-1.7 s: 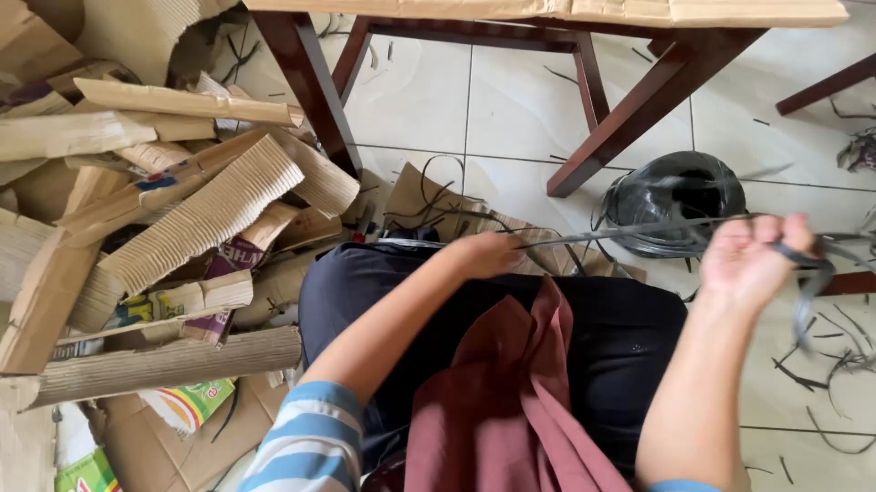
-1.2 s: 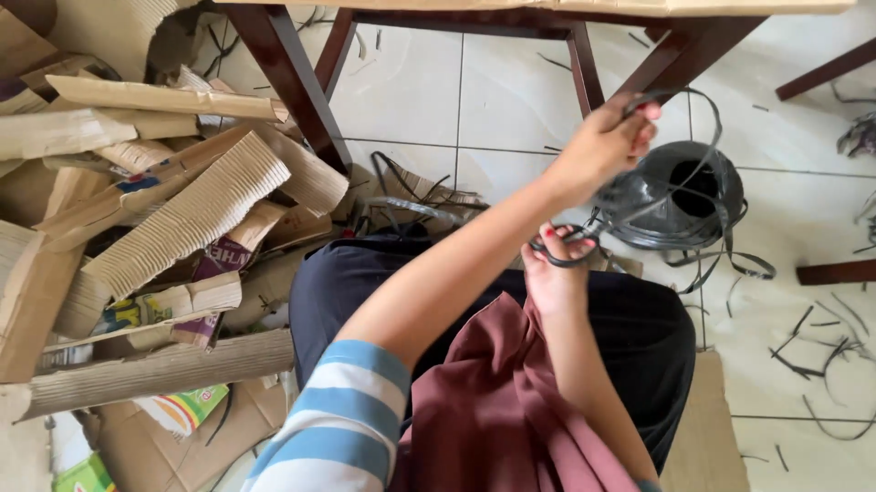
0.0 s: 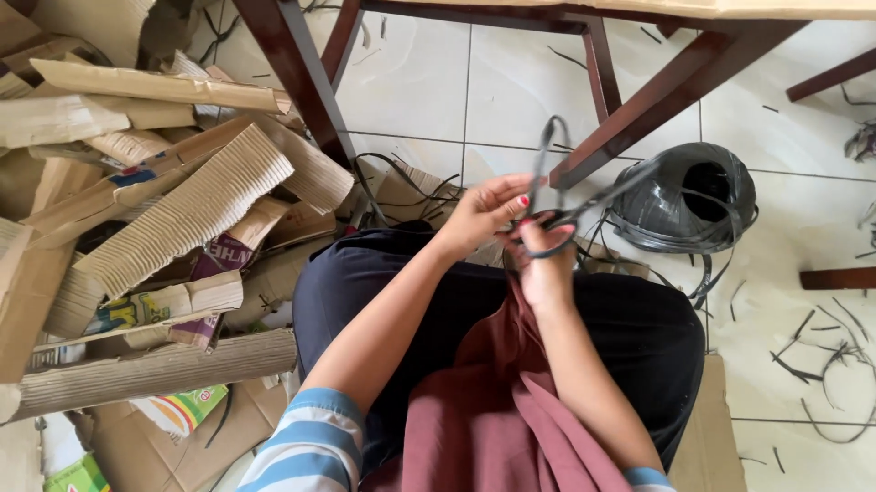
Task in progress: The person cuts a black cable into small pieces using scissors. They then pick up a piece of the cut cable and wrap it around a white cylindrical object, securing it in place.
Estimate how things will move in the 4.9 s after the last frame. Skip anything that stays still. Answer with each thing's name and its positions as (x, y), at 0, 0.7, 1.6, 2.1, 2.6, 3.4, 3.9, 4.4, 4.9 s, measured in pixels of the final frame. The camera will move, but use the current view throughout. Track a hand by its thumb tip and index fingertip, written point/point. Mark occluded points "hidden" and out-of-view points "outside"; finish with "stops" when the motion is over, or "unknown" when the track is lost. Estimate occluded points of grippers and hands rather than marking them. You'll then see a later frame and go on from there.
black-handled scissors: (568, 219) (564, 237) (567, 239) (547, 234) (583, 212) (533, 233) (533, 233) (546, 258) (567, 246)
long strand of black plastic twine: (547, 144) (523, 166) (517, 147) (510, 144) (505, 151) (532, 182) (534, 183) (516, 210) (474, 186)
left hand: (534, 201)/(541, 173) (521, 200)/(534, 213) (466, 168)/(477, 171) (459, 170)/(471, 174) (436, 157)/(428, 122) (503, 181)/(509, 188) (507, 184)/(508, 196) (512, 204)/(509, 221) (477, 152)/(486, 162)
right hand: (516, 212)/(520, 224) (485, 265)/(507, 257) (595, 278)/(524, 265) (577, 270)/(516, 262) (586, 229)/(557, 236) (529, 271)/(527, 265) (535, 247)/(529, 267) (599, 286)/(542, 315) (614, 281)/(552, 299)

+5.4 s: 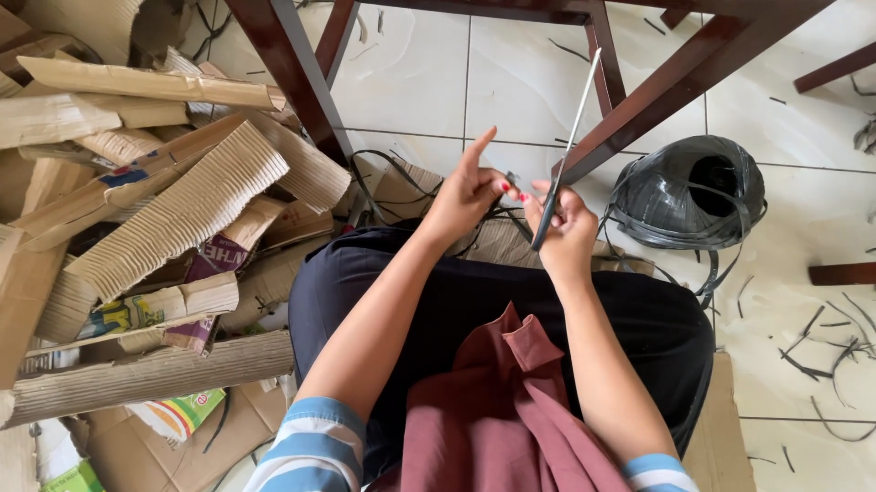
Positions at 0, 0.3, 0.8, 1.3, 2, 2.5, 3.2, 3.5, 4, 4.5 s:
black-handled scissors: (563, 167) (551, 178) (690, 199) (492, 273) (489, 240) (499, 249) (518, 239) (517, 242) (518, 254) (559, 211)
long strand of black plastic twine: (512, 189) (523, 215) (553, 205) (471, 173) (476, 164) (456, 173) (449, 185) (447, 180) (446, 184) (497, 191)
left hand: (512, 185)/(496, 126) (520, 210)/(527, 150) (476, 194)/(474, 217) (431, 142)/(440, 145) (442, 146)/(453, 147) (485, 164)/(498, 133) (505, 178)/(518, 143) (507, 181)/(513, 145) (505, 178)/(507, 144) (512, 189)/(516, 155)
right hand: (525, 201)/(532, 193) (525, 210)/(529, 207) (658, 216)/(664, 232) (523, 297)/(469, 322) (501, 253)/(466, 277) (510, 271)/(478, 293) (541, 261)/(482, 276) (543, 261)/(490, 283) (540, 278)/(493, 298) (527, 232)/(543, 217)

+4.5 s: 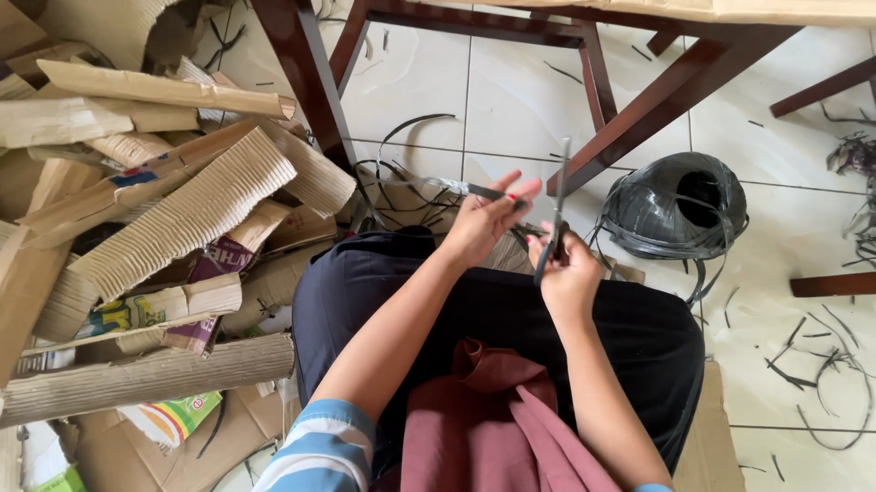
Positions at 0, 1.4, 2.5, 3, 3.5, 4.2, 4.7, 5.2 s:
black-handled scissors: (558, 219) (564, 273) (522, 264) (521, 264) (515, 237) (531, 216) (566, 198) (693, 219)
long strand of black plastic twine: (500, 200) (493, 169) (521, 211) (518, 211) (488, 219) (494, 217) (520, 227) (542, 210)
left hand: (513, 198)/(517, 167) (465, 186)/(474, 170) (500, 215)/(470, 151) (495, 215)/(483, 155) (485, 196)/(466, 144) (490, 197)/(476, 147) (509, 220)/(518, 190) (461, 201)/(462, 202)
right hand: (528, 239)/(543, 225) (557, 286)/(560, 287) (520, 286)/(531, 309) (521, 286)/(528, 311) (514, 246)/(516, 279) (517, 232)/(525, 264) (539, 228)/(541, 223) (665, 234)/(669, 241)

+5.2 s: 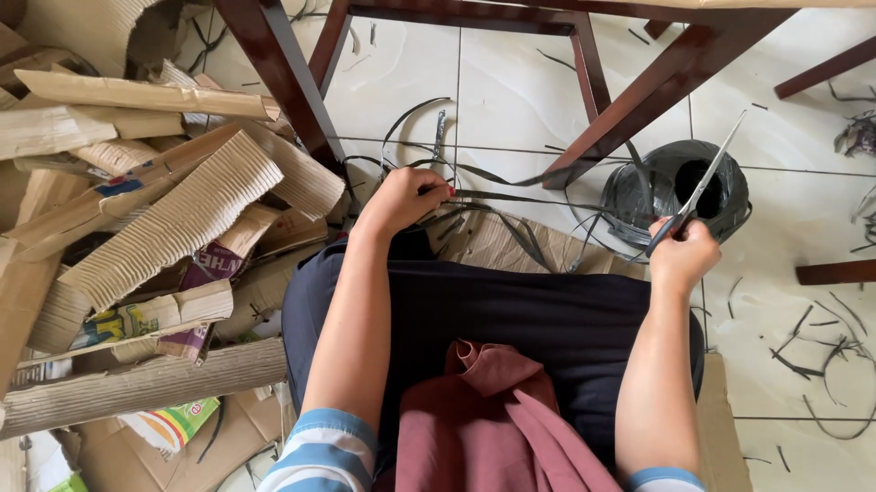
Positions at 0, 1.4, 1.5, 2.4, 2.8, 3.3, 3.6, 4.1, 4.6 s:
black-handled scissors: (691, 202) (509, 258) (510, 258) (515, 246) (559, 217) (559, 221) (569, 219) (553, 219) (654, 203)
long strand of black plastic twine: (534, 200) (507, 172) (506, 172) (521, 205) (519, 231) (526, 243) (529, 238) (532, 244) (541, 217)
left hand: (448, 193)/(449, 195) (464, 183)/(475, 174) (471, 191)/(482, 172) (493, 209)/(478, 165) (507, 232)/(495, 170) (521, 265)/(525, 185) (521, 262)/(529, 189) (522, 265)/(536, 192) (475, 212)/(476, 208)
right hand: (662, 219)/(667, 225) (497, 285)/(521, 284) (496, 283)/(518, 285) (520, 267)/(524, 294) (522, 250)/(532, 265) (522, 256)/(527, 251) (532, 250)/(536, 257) (522, 254)/(529, 251) (613, 230)/(617, 229)

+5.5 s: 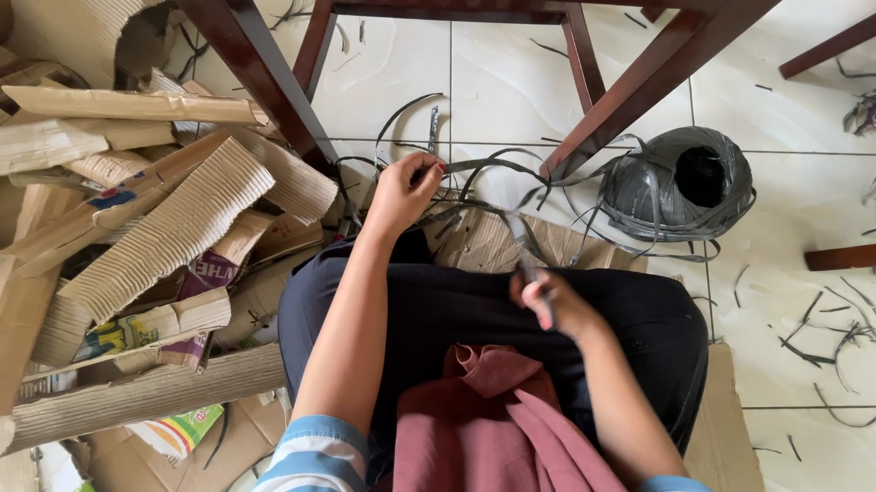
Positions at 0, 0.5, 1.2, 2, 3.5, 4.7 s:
black-handled scissors: (528, 262) (497, 235) (510, 230) (610, 206) (504, 253) (491, 221)
long strand of black plastic twine: (479, 164) (511, 193) (479, 189) (539, 221) (510, 205) (546, 212)
left hand: (442, 171)/(446, 170) (485, 186)/(483, 191) (490, 193)/(495, 195) (496, 226)/(500, 230) (473, 213)/(474, 156) (474, 291)/(489, 277)
right hand: (523, 279)/(516, 285) (494, 254)/(477, 275) (498, 244)/(497, 277) (573, 231)/(577, 225) (500, 267)/(506, 290) (573, 215)/(583, 197)

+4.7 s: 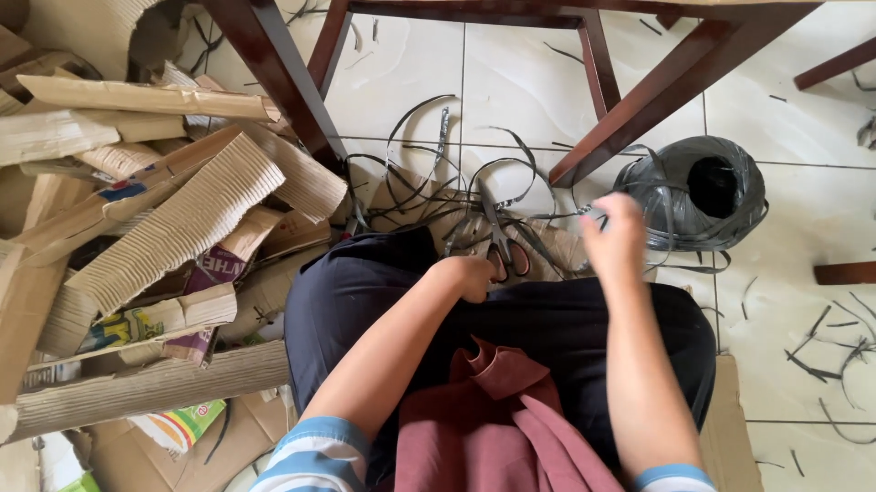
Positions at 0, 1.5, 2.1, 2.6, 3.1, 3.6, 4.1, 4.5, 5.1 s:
long strand of black plastic twine: (554, 219) (584, 219) (551, 213) (607, 245) (577, 257) (647, 286) (569, 221) (620, 273) (563, 279)
left hand: (479, 296)/(495, 282) (515, 261)/(528, 215) (499, 252)/(496, 237) (501, 251)/(504, 250) (563, 253)/(562, 242) (464, 202)/(458, 199) (519, 244)/(524, 231) (489, 272)/(508, 216) (487, 274)/(484, 263)
right hand: (581, 223)/(592, 205) (546, 245)/(537, 238) (581, 214)/(581, 213) (795, 253)/(780, 242) (565, 263)/(563, 264) (723, 255)/(753, 254) (631, 226)/(628, 228) (766, 293)/(842, 294) (602, 249)/(637, 237)

